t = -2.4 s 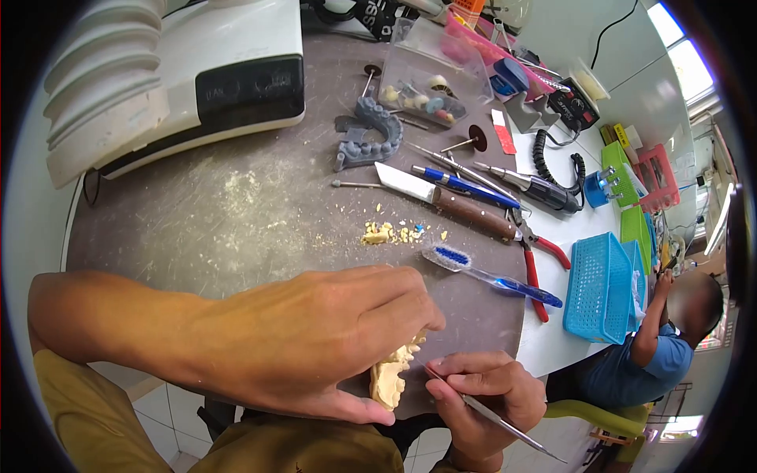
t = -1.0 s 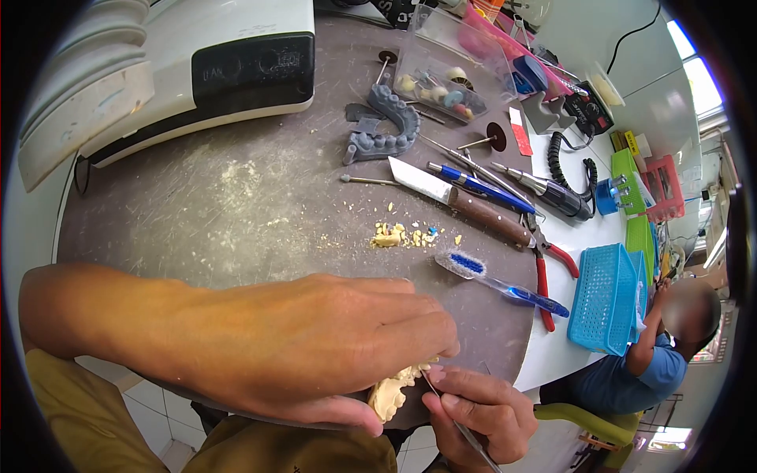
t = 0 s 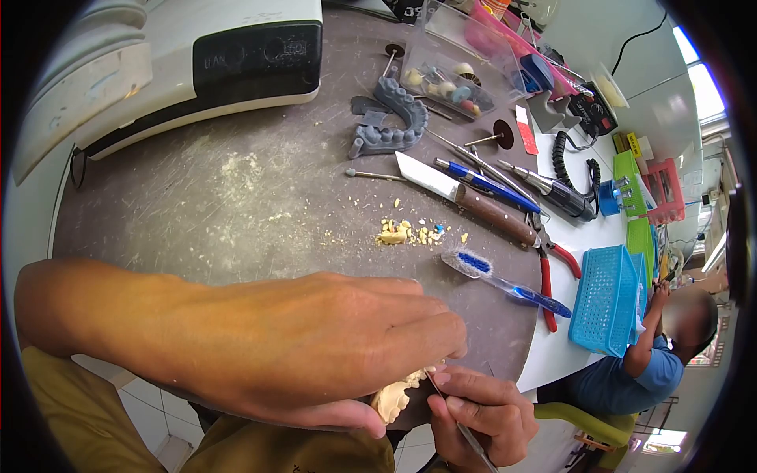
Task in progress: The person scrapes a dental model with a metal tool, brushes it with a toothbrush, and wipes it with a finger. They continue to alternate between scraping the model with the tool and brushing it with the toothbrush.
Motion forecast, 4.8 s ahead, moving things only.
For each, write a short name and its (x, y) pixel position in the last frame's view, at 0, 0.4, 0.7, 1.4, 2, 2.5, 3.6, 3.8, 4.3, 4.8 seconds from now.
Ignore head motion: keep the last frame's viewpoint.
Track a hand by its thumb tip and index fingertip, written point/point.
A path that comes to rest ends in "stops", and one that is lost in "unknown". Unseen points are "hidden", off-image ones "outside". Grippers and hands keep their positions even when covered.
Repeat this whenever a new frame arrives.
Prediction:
yellow plaster dental model: (397, 389) (398, 393) (398, 402) (399, 403) (407, 377) stops
metal carving tool: (465, 430) (460, 432) (457, 435) (465, 432) (497, 421) (514, 413) (521, 419) (515, 421) stops
left hand: (372, 426)/(451, 350) (375, 426)/(452, 351) (379, 426)/(444, 353) (384, 427)/(446, 350) (379, 427)/(443, 338) (377, 416)/(453, 348) (369, 411)/(452, 354) stops
right hand: (415, 395)/(455, 408) (412, 394)/(451, 405) (417, 385)/(452, 400) (413, 387)/(453, 406) (432, 383)/(472, 387) (438, 377)/(468, 380) (436, 381)/(469, 387) (437, 384)/(470, 389) (429, 385)/(464, 392) (433, 386)/(472, 392)

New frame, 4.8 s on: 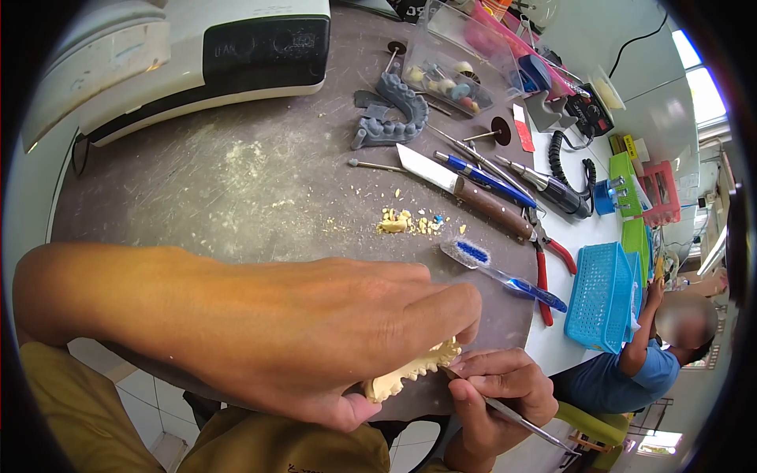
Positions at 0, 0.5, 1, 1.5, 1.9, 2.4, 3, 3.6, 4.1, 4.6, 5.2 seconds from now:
yellow plaster dental model: (409, 368) (410, 369) (409, 370) (399, 382) (387, 399) (403, 380) (387, 396) (394, 387) (399, 384) (394, 389) (382, 408)
metal carving tool: (509, 412) (507, 416) (505, 416) (511, 409) (514, 414) (506, 418) (501, 427) (485, 428) (488, 431) (491, 425) (501, 430)
left hand: (370, 399)/(450, 343) (371, 399)/(451, 344) (370, 398)/(448, 343) (367, 399)/(449, 350) (369, 400)/(446, 359) (371, 402)/(448, 347) (371, 396)/(449, 356) (370, 400)/(450, 353) (374, 402)/(452, 352) (369, 401)/(445, 354) (369, 409)/(444, 370)
right hand: (432, 376)/(470, 381) (427, 375)/(462, 383) (427, 375)/(465, 381) (425, 374)/(462, 378) (422, 379)/(459, 380) (426, 374)/(466, 383) (417, 379)/(456, 388) (413, 380)/(449, 388) (416, 388)/(457, 397) (412, 384)/(452, 387) (410, 388)/(449, 393)

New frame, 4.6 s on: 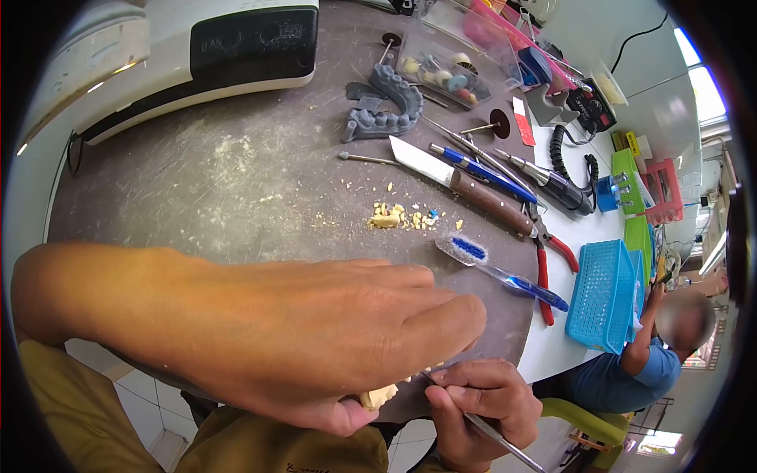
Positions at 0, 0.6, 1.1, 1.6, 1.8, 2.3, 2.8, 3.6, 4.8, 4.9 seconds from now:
yellow plaster dental model: (386, 391) (373, 411) (376, 398) (395, 389) (389, 400) (385, 403) (385, 411) (387, 412) (383, 409) (383, 407)
metal carving tool: (487, 429) (498, 435) (505, 448) (458, 435) (455, 440) (453, 437) (458, 441) (462, 442) (464, 439) (454, 441)
left hand: (360, 403)/(440, 356) (360, 412)/(438, 373) (359, 398)/(433, 365) (373, 418)/(437, 348) (378, 416)/(434, 346) (382, 412)/(420, 341) (382, 412)/(422, 345) (378, 409)/(420, 345) (373, 409)/(425, 344) (375, 410)/(427, 345)
right hand: (406, 385)/(448, 390) (404, 390)/(445, 396) (399, 414)/(442, 411) (397, 393)/(441, 398) (394, 396)/(438, 411) (379, 392)/(424, 401) (386, 392)/(427, 399) (385, 390)/(428, 401) (387, 386)/(428, 395) (384, 385)/(422, 394)

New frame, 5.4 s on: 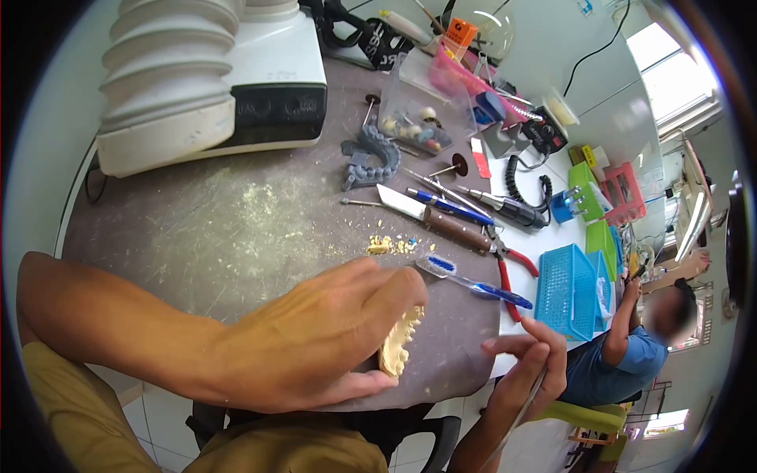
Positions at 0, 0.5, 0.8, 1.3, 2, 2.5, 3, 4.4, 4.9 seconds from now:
yellow plaster dental model: (399, 339) (401, 316) (399, 318) (398, 314) (396, 313) (396, 329) (395, 317) (394, 292) (395, 293)
metal carving tool: (520, 412) (486, 359) (521, 369) (525, 386) (508, 393) (507, 408) (493, 397) (496, 388) (487, 377)
blue and clear toothbrush: (475, 285) (468, 283) (520, 281) (487, 322) (479, 315) (468, 330) (462, 325) (458, 253) (458, 253)
left hand: (379, 376)/(418, 297) (387, 360)/(423, 275) (384, 357)/(421, 274) (389, 356)/(415, 270) (388, 349)/(406, 266) (385, 357)/(415, 281) (387, 350)/(410, 271) (367, 331)/(427, 257) (350, 322)/(430, 260)
right hand: (541, 335)/(523, 319) (476, 292)/(494, 266) (511, 294)/(514, 294) (492, 333)/(488, 332) (484, 330)/(496, 326) (470, 358)/(483, 354) (468, 338)/(479, 333) (436, 368)/(468, 357) (443, 347)/(458, 328)

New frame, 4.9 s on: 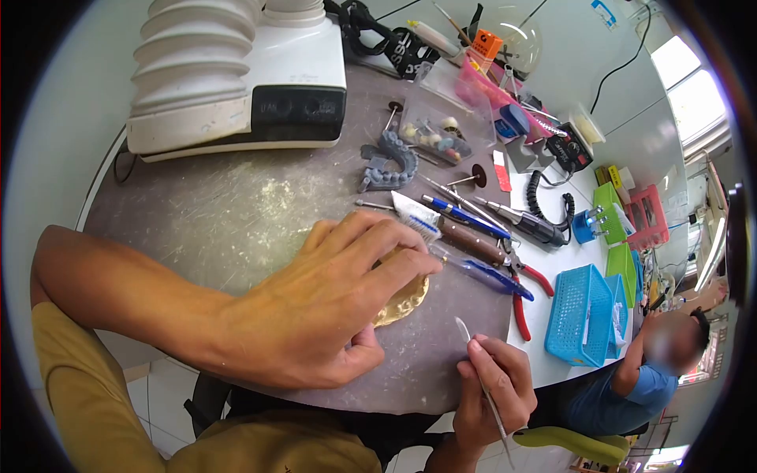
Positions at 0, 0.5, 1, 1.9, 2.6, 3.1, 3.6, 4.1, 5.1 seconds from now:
yellow plaster dental model: (399, 296) (401, 294) (383, 310) (404, 315) (401, 320) (400, 317) (400, 317) (403, 320) (407, 322)
metal carving tool: (486, 393) (468, 407) (453, 399) (459, 407) (450, 404) (444, 399) (441, 391) (448, 395) (459, 399)
left hand: (352, 320)/(436, 265) (354, 322)/(435, 265) (385, 338)/(409, 288) (406, 346)/(416, 292) (401, 342)/(431, 302) (396, 346)/(433, 309) (393, 345)/(426, 312) (402, 348)/(438, 318) (406, 351)/(442, 321)
right hand: (446, 357)/(462, 339) (433, 379)/(453, 366) (420, 367)/(441, 360) (423, 373)/(457, 369) (411, 375)/(438, 374) (399, 371)/(432, 370) (395, 368)/(424, 365) (399, 378)/(432, 370) (408, 377)/(442, 369)

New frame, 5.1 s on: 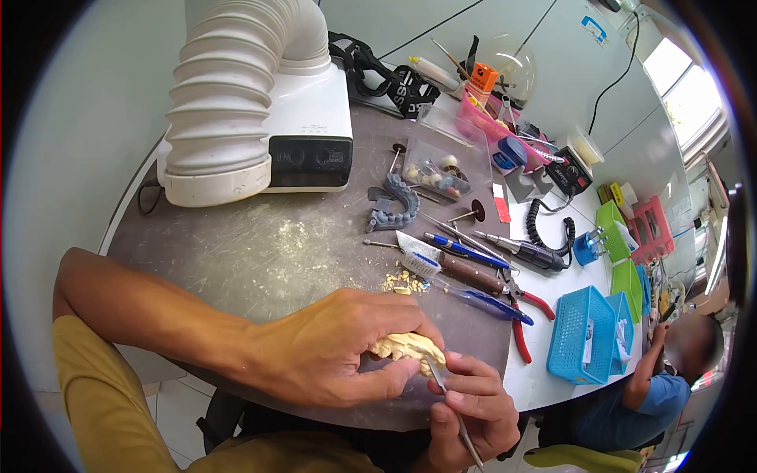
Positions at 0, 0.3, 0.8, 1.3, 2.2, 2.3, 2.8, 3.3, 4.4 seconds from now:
yellow plaster dental model: (408, 348) (407, 351) (409, 346) (410, 344) (411, 339) (412, 342) (426, 341) (438, 331) (358, 337)
metal carving tool: (455, 415) (453, 414) (456, 409) (446, 414) (449, 423) (444, 416) (494, 400) (505, 401) (507, 446)
left hand: (407, 373)/(439, 346) (402, 373)/(437, 344) (405, 372)/(431, 338) (408, 371)/(453, 312) (416, 371)/(447, 312) (417, 376)/(448, 316) (431, 360)/(455, 318) (410, 340)/(461, 300) (346, 374)/(378, 318)
right hand: (410, 396)/(440, 388) (408, 393)/(434, 388) (409, 390)/(436, 385) (409, 394)/(435, 395) (416, 389)/(441, 390) (412, 388)/(433, 388) (463, 382)/(472, 360) (500, 395)/(508, 353) (481, 416)/(500, 409)

